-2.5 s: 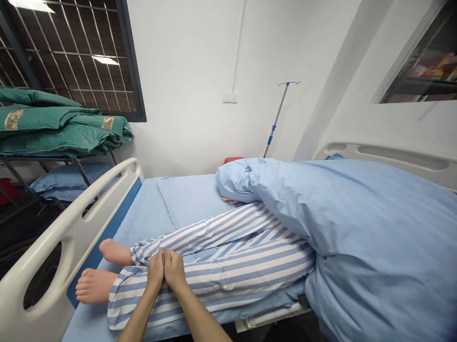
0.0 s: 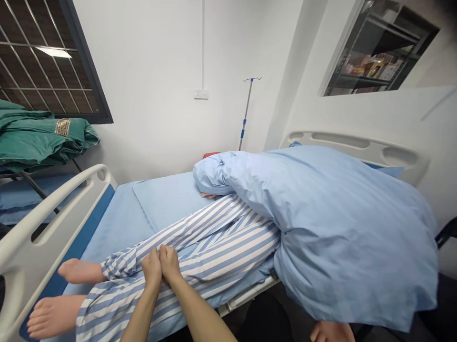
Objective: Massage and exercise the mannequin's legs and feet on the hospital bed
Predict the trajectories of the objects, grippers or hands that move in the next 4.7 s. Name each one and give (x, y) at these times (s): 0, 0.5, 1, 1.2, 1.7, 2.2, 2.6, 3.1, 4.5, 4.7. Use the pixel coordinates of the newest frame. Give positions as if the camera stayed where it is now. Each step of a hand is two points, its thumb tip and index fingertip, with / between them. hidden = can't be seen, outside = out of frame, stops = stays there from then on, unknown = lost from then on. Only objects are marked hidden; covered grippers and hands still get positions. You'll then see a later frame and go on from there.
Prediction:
mannequin's left leg in striped pajamas: (182, 280) (183, 281) (184, 281) (183, 280) (186, 278) (187, 281) (188, 278) (186, 279) (185, 278) (193, 278)
left hand: (156, 247)/(159, 257) (163, 250)/(168, 261) (162, 251)/(167, 263) (163, 248)/(166, 259) (166, 250)/(171, 260) (168, 250)/(174, 259) (174, 236)/(175, 250) (177, 245)/(183, 254) (191, 241)/(193, 253) (196, 235)/(197, 248)
right hand: (164, 245)/(157, 258) (168, 242)/(164, 256) (167, 249)/(160, 262) (169, 247)/(162, 261) (172, 245)/(165, 258) (174, 246)/(169, 258) (182, 240)/(175, 254) (181, 239)/(178, 252) (196, 239)/(193, 250) (201, 239)/(195, 250)

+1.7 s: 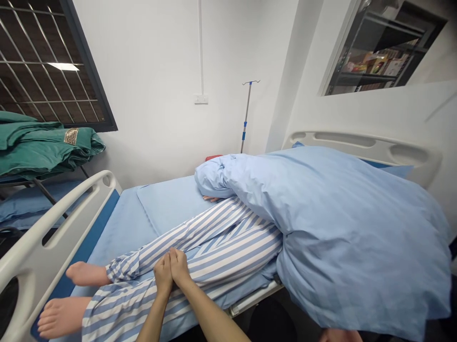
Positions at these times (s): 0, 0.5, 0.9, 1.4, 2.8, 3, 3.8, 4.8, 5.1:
mannequin's left leg in striped pajamas: (187, 282) (189, 285) (189, 282) (188, 283) (187, 282) (194, 282) stops
left hand: (168, 254)/(173, 263) (170, 254)/(176, 263) (176, 239)/(176, 254) (178, 249)/(185, 258) (192, 245)/(195, 257) (197, 239)/(198, 251) (202, 243)/(208, 252) (211, 239)/(218, 247) (214, 240)/(220, 247)
right hand: (173, 248)/(167, 262) (175, 249)/(171, 261) (183, 244)/(177, 258) (183, 242)/(179, 256) (197, 243)/(194, 254) (202, 243)/(196, 253) (203, 239)/(202, 250) (216, 235)/(215, 246) (218, 234)/(220, 246)

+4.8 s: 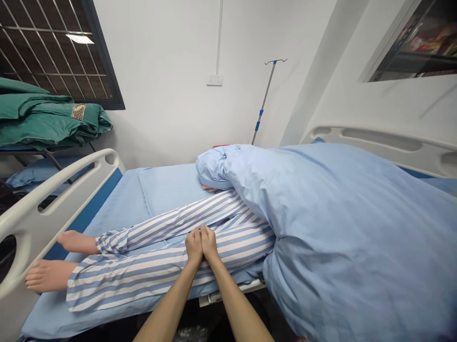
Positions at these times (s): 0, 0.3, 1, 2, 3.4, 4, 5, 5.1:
left hand: (197, 229)/(203, 238) (200, 231)/(206, 239) (208, 228)/(210, 237) (217, 215)/(220, 230) (223, 220)/(227, 233) (227, 218)/(231, 230) (237, 217)/(242, 228) (238, 217)/(243, 229)
right hand: (202, 226)/(200, 237) (204, 225)/(204, 238) (212, 225)/(207, 234) (225, 221)/(219, 230) (231, 217)/(230, 228) (231, 218)/(230, 230) (241, 217)/(238, 226) (241, 217)/(238, 226)

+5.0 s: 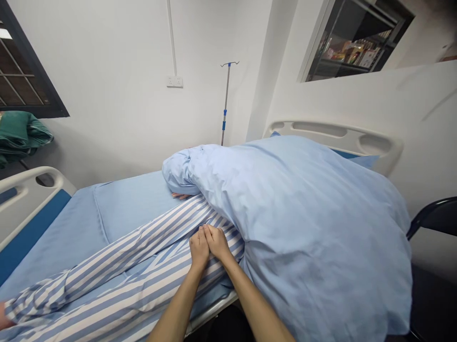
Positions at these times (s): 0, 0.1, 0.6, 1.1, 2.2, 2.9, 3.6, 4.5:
mannequin's left leg in striped pajamas: (129, 304) (131, 302) (142, 298) (126, 304) (127, 313) (100, 326) (111, 319) (122, 310)
left hand: (202, 225)/(209, 236) (202, 226)/(210, 237) (214, 218)/(220, 232) (216, 223)/(221, 237) (31, 310)/(41, 318) unknown
right hand: (206, 224)/(205, 236) (206, 225)/(205, 236) (221, 217)/(220, 229) (220, 217)/(217, 225) (213, 226)/(217, 235) (6, 321)/(4, 341) (24, 310)/(19, 330) (28, 309)/(23, 328)

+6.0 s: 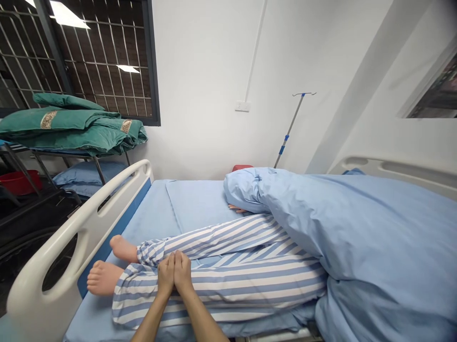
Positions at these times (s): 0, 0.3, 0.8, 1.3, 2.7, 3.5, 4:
left hand: (174, 252)/(177, 264) (174, 252)/(179, 262) (178, 251)/(182, 262) (183, 244)/(184, 259) (192, 250)/(195, 263) (200, 249)/(200, 263) (203, 249)/(206, 263)
right hand: (177, 251)/(172, 263) (178, 247)/(173, 260) (182, 253)/(176, 264) (186, 250)/(180, 260) (196, 249)/(190, 261) (202, 252)/(197, 261) (209, 248)/(202, 260)

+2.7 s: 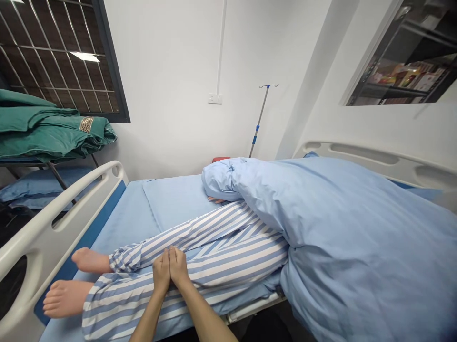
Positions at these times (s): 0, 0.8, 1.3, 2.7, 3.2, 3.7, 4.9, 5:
left hand: (169, 248)/(173, 259) (176, 244)/(177, 258) (180, 243)/(184, 256) (189, 241)/(193, 254) (194, 242)/(195, 256) (197, 238)/(198, 252) (212, 238)/(215, 252) (212, 239)/(216, 253)
right hand: (172, 245)/(167, 258) (179, 247)/(175, 257) (186, 242)/(180, 254) (194, 241)/(189, 253) (197, 246)/(193, 255) (206, 240)/(200, 252) (221, 237)/(217, 248) (221, 236)/(216, 248)

